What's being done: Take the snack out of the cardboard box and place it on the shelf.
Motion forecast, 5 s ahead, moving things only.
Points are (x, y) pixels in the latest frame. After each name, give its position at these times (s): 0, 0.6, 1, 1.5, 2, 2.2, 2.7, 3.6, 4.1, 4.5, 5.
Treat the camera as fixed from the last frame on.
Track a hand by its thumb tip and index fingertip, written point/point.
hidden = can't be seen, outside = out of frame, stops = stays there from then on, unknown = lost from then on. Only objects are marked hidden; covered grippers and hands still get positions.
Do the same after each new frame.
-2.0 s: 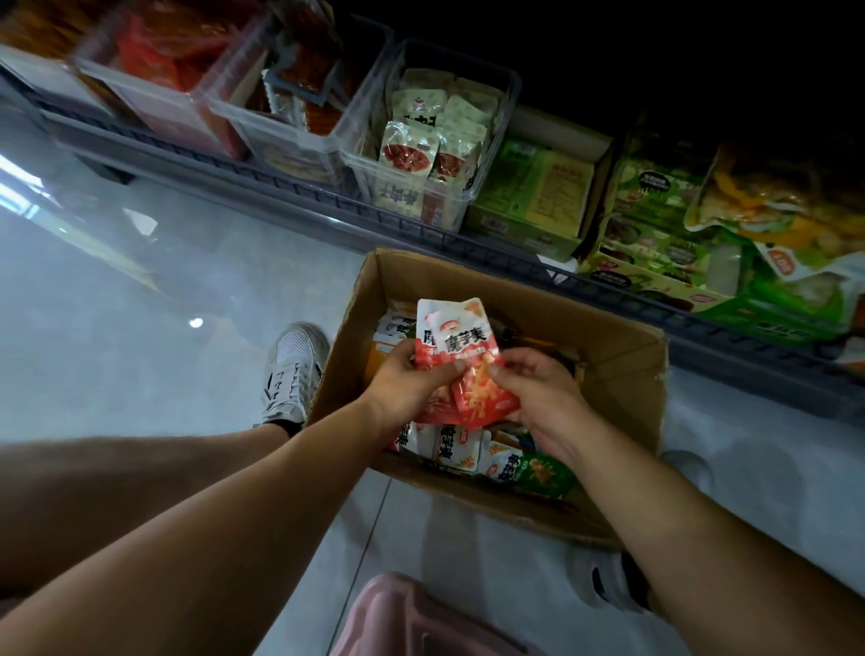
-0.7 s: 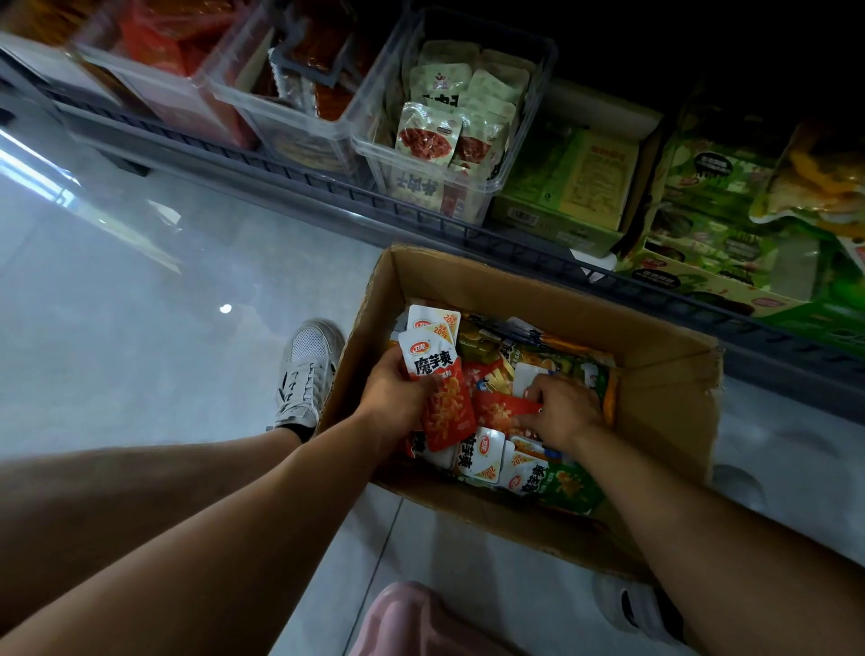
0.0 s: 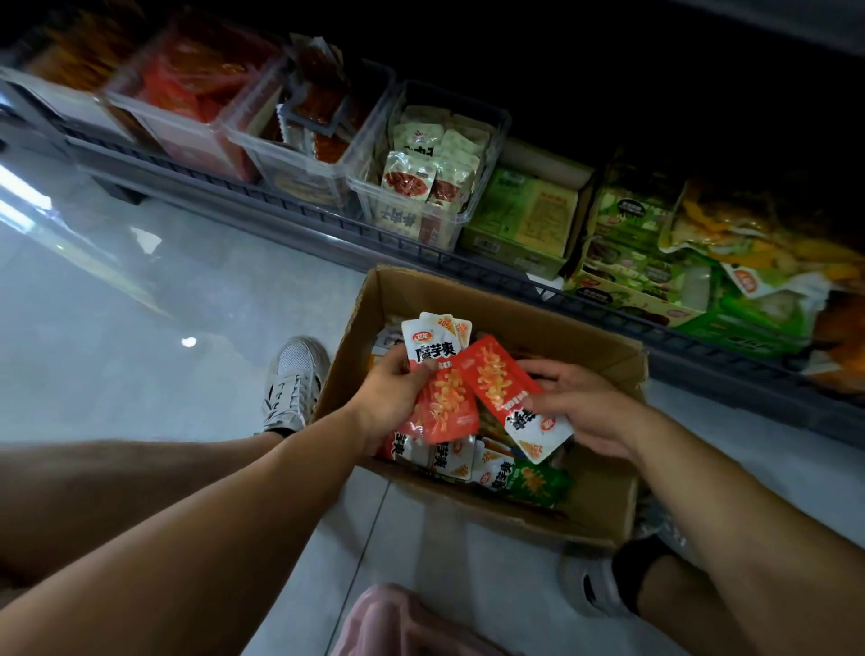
red snack packet bunch: (439, 379) (454, 365) (444, 380) (402, 385) (398, 384) (398, 384) (412, 384) (467, 362) (473, 365) (514, 359) (560, 337)
red snack packet: (511, 398) (493, 402) (468, 382) (408, 386) (404, 380) (405, 382) (420, 380) (470, 362) (472, 363) hidden hidden
red snack packet pair: hidden hidden hidden hidden (442, 397) (443, 394) (489, 389) (536, 370) (573, 342) (534, 353) hidden
left hand: (437, 357)/(436, 346) (466, 391)/(454, 346) (465, 399)/(451, 356) (413, 388)/(396, 352) (408, 388)/(390, 357) (408, 388)/(391, 356) (423, 384)/(406, 356) (487, 379)/(472, 339) (479, 376)/(472, 333) (522, 364)/(503, 332) (573, 339)/(539, 295)
right hand: (518, 411)/(506, 370) (514, 351)/(532, 332) (489, 380)/(489, 366) (483, 393)/(480, 377) (450, 374)/(466, 371) (453, 377)/(464, 374) (520, 387)/(516, 382) (537, 371)/(554, 353) (576, 347)/(576, 329) (528, 359)/(548, 331) (577, 335)/(565, 307)

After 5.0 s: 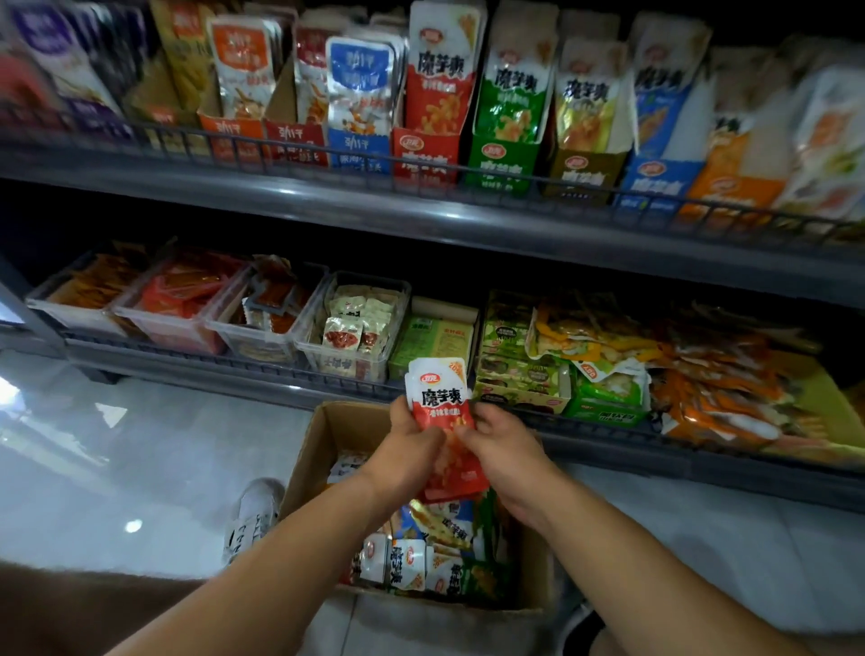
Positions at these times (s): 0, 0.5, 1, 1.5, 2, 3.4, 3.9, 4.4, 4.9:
red snack packet bunch: (445, 427) (562, 295) (682, 162) outside (450, 34) (435, 70) (436, 69) (434, 64) hidden
left hand: (450, 426)/(428, 401) (550, 303)/(547, 247) (672, 168)/(662, 95) (541, 9)/outside (439, 60)/(414, 10) (414, 109)/(402, 106) (413, 86)/(406, 59) (399, 109)/(388, 94) (379, 343)/(368, 335)
right hand: (455, 424)/(445, 406) (570, 302)/(577, 266) (686, 173)/(700, 128) (558, 22)/outside (458, 66)/(470, 23) (438, 82)/outside (448, 56)/(480, 19) (470, 100)/(492, 67) (448, 435)/(447, 408)

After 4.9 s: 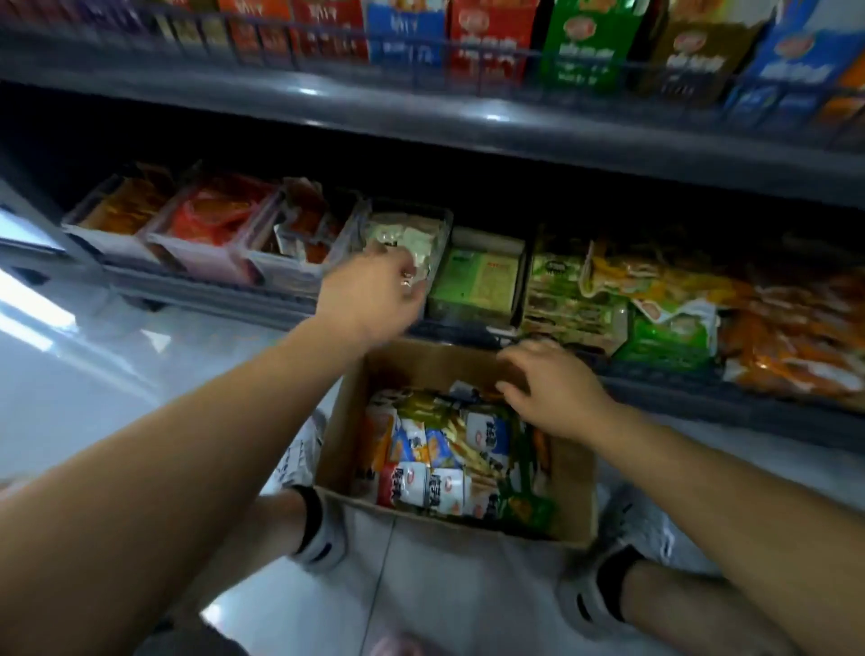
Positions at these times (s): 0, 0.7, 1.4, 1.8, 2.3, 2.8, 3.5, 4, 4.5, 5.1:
orange snack packet bunch: hidden hidden (472, 443) (461, 452) (450, 413) (445, 424) (418, 431) (408, 441) (396, 439) (393, 437)
orange snack packet: hidden hidden hidden hidden hidden hidden (474, 420) (471, 420) (407, 433) (400, 431)
orange snack packet: hidden hidden hidden hidden hidden hidden (403, 378) (403, 378) (403, 378) (448, 388)
left hand: (425, 278)/(412, 269) (408, 435)/(406, 432) (430, 439)/(426, 438) (427, 441)/(425, 435) (442, 419)/(442, 411) (445, 421)/(434, 412) (420, 429)/(417, 419) (415, 436)/(408, 425) (410, 433)/(402, 423) (401, 428)/(392, 417)
right hand: (495, 378)/(494, 349) (490, 412)/(493, 384) (478, 429)/(495, 401) (457, 444)/(472, 424) (461, 406)/(454, 406) (461, 410)/(453, 412) (477, 432)/(476, 424) (480, 418)/(477, 418) (447, 402)/(448, 410) (489, 401)/(489, 396)

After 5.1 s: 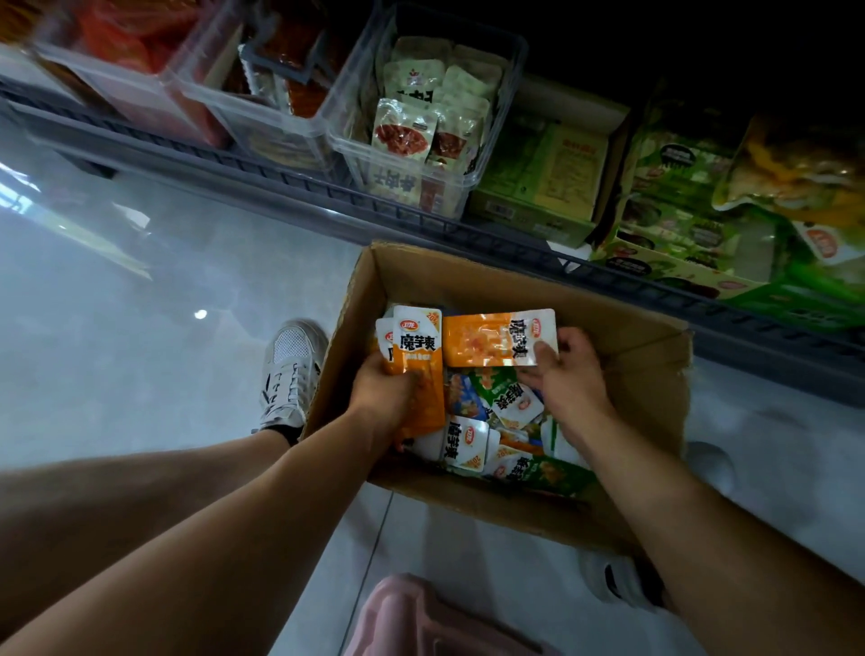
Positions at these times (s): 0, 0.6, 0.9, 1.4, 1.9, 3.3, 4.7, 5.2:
orange snack packet bunch: (409, 376) (460, 387) (443, 387) (439, 388) (443, 384) outside hidden hidden
orange snack packet: (500, 338) (488, 413) (460, 401) (457, 397) (459, 399) hidden hidden hidden
orange snack packet: (580, 383) (580, 389) (579, 391) (569, 388) (522, 373) outside hidden hidden
left hand: (420, 367)/(409, 349) (486, 392)/(469, 372) (461, 386)/(442, 367) (452, 386)/(435, 365) (462, 376)/(439, 357) (826, 168)/(831, 116) unknown
right hand: (538, 342)/(539, 335) (498, 375)/(511, 346) (562, 382)/(573, 377) (546, 399)/(565, 381) (531, 379)/(569, 328) outside unknown

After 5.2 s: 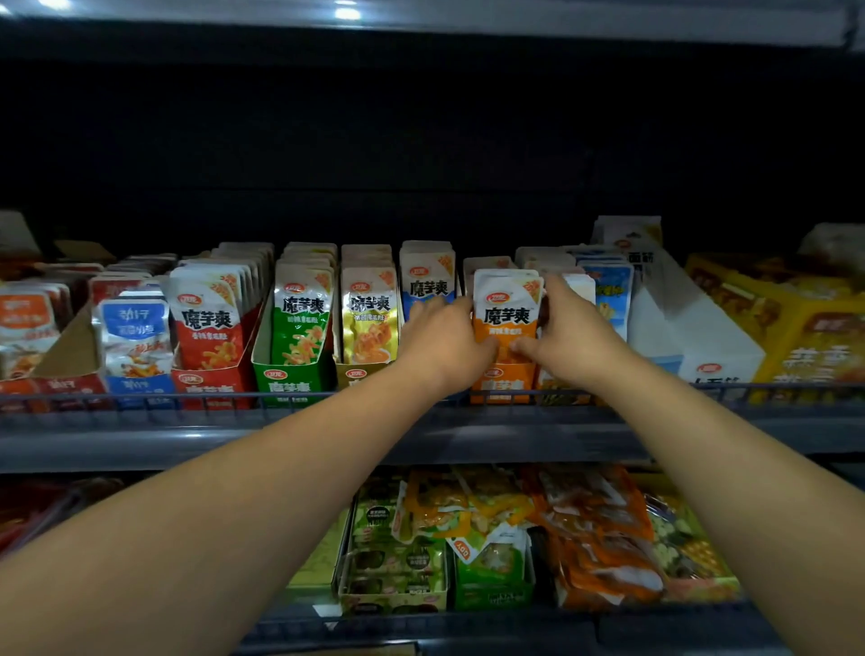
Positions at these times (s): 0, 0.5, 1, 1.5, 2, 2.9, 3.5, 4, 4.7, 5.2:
orange snack packet bunch: (506, 321) (498, 315) (493, 312) (488, 309) (486, 307) (485, 308) (484, 310) (484, 310) hidden hidden
left hand: (493, 336)/(468, 302) (491, 355)/(462, 308) (494, 353)/(462, 310) (495, 355)/(464, 313) (491, 352)/(463, 312) (483, 348)/(459, 313) (459, 329)/(444, 299) (257, 503)/(249, 478) outside outside
right hand: (506, 343)/(522, 286) (499, 353)/(515, 244) (493, 344)/(495, 250) (489, 343)/(498, 267) (482, 321)/(488, 249) (476, 327)/(482, 244) (489, 318)/(499, 264) (338, 568)/(346, 520) outside outside

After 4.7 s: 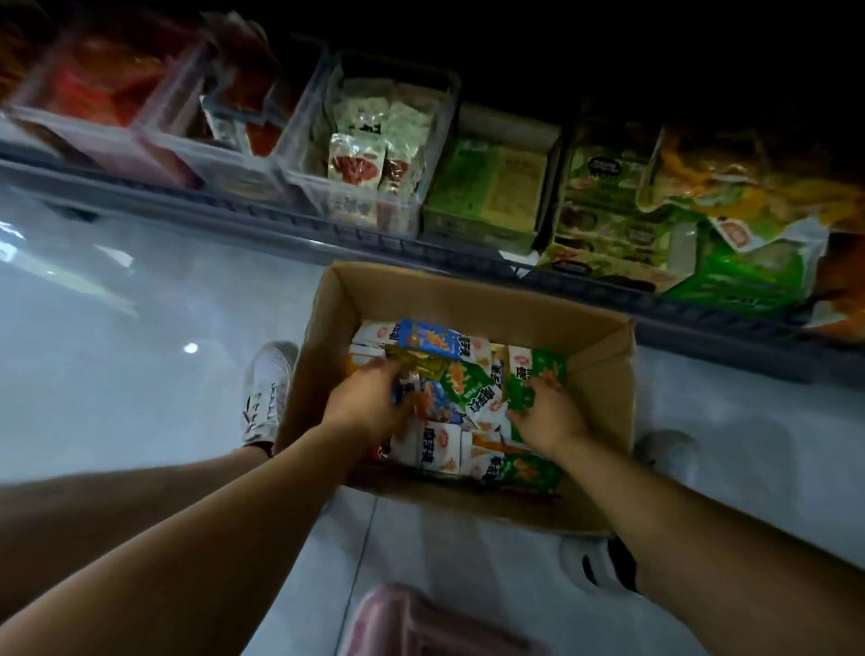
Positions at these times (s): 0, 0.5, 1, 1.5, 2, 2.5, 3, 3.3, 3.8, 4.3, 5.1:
green snack packet bunch: (520, 395) (507, 399) (483, 390) (459, 412) (409, 382) (430, 379) (408, 379) (414, 377) (409, 366) (448, 383) (402, 383)
green snack packet: hidden hidden hidden (511, 418) (514, 390) (445, 388) (411, 387) (417, 378) (410, 367) hidden hidden
green snack packet: (469, 388) (469, 388) (469, 388) (469, 388) (469, 388) (475, 393) (481, 397) (470, 396) (501, 378) (469, 410) (418, 392)
left hand: (412, 395)/(408, 375) (426, 390)/(420, 376) (456, 375)/(443, 358) (450, 423)/(447, 397) (411, 386)/(412, 375) (450, 393)/(435, 378) (413, 388)/(406, 369) (418, 384)/(413, 365) (409, 365)/(402, 343) (467, 394)/(461, 371) (423, 390)/(403, 359)
right hand: (505, 407)/(525, 378) (494, 407)/(518, 376) (491, 370)/(490, 365) (482, 383)/(488, 370) (495, 401)/(520, 386) (469, 387)/(462, 381) (473, 411)/(499, 381) (477, 417)/(499, 411) (528, 350)/(531, 343) (479, 353)/(492, 350) (500, 457)/(502, 456)

